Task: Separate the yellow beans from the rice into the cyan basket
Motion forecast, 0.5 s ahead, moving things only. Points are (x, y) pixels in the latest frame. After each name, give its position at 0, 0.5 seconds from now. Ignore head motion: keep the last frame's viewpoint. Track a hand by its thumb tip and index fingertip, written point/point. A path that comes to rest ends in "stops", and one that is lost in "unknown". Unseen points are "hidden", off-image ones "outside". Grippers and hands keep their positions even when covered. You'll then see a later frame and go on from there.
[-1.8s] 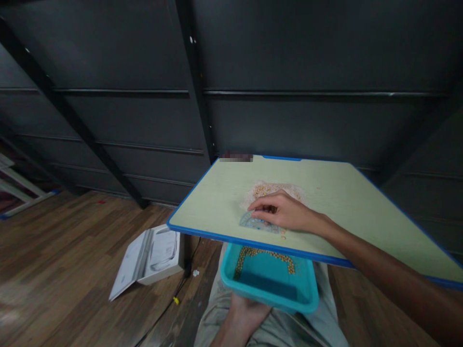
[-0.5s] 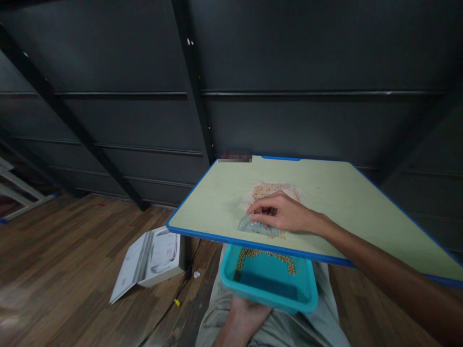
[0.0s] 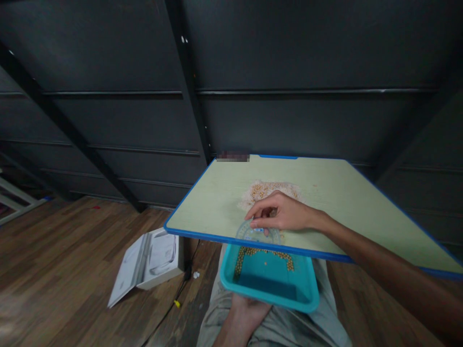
clear plastic protractor: (258, 232) (297, 189)
left hand: (254, 261)/(265, 253) (266, 282)/(265, 262)
right hand: (253, 226)/(247, 223) (306, 189)/(300, 174)

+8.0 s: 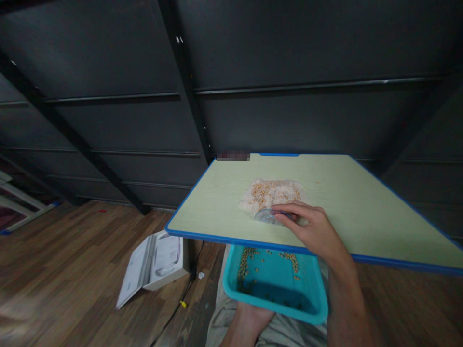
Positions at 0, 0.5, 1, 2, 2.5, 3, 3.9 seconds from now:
clear plastic protractor: (270, 215) (275, 208) (273, 214) (270, 233) (270, 214) (273, 208) (269, 204)
right hand: (279, 216)/(271, 210) (285, 208)/(278, 203) (283, 212)/(275, 208) (277, 229)/(270, 226) (279, 214)/(272, 209) (285, 208)/(277, 203) (281, 206)/(270, 201)

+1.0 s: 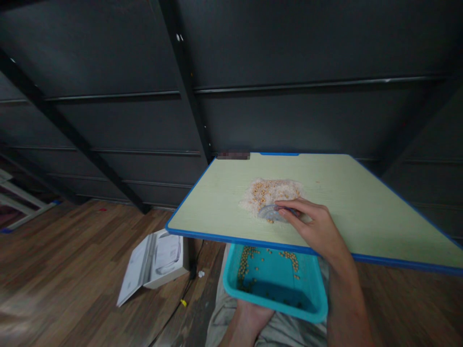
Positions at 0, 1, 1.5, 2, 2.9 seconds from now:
clear plastic protractor: (273, 213) (270, 232) (271, 213) (273, 207) (270, 203)
right hand: (284, 211)/(275, 207) (277, 228)/(270, 225) (279, 213)/(272, 208) (286, 207)/(278, 202) (282, 205)/(271, 200)

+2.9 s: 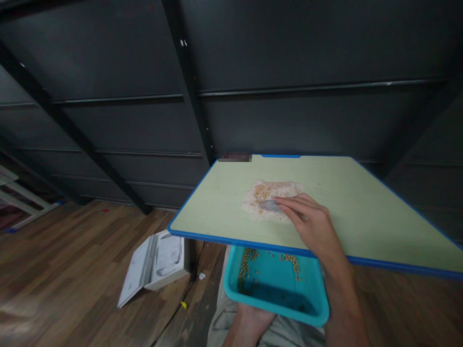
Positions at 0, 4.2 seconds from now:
clear plastic protractor: (271, 205) (265, 219)
right hand: (284, 207)/(272, 202) (273, 217)/(266, 212)

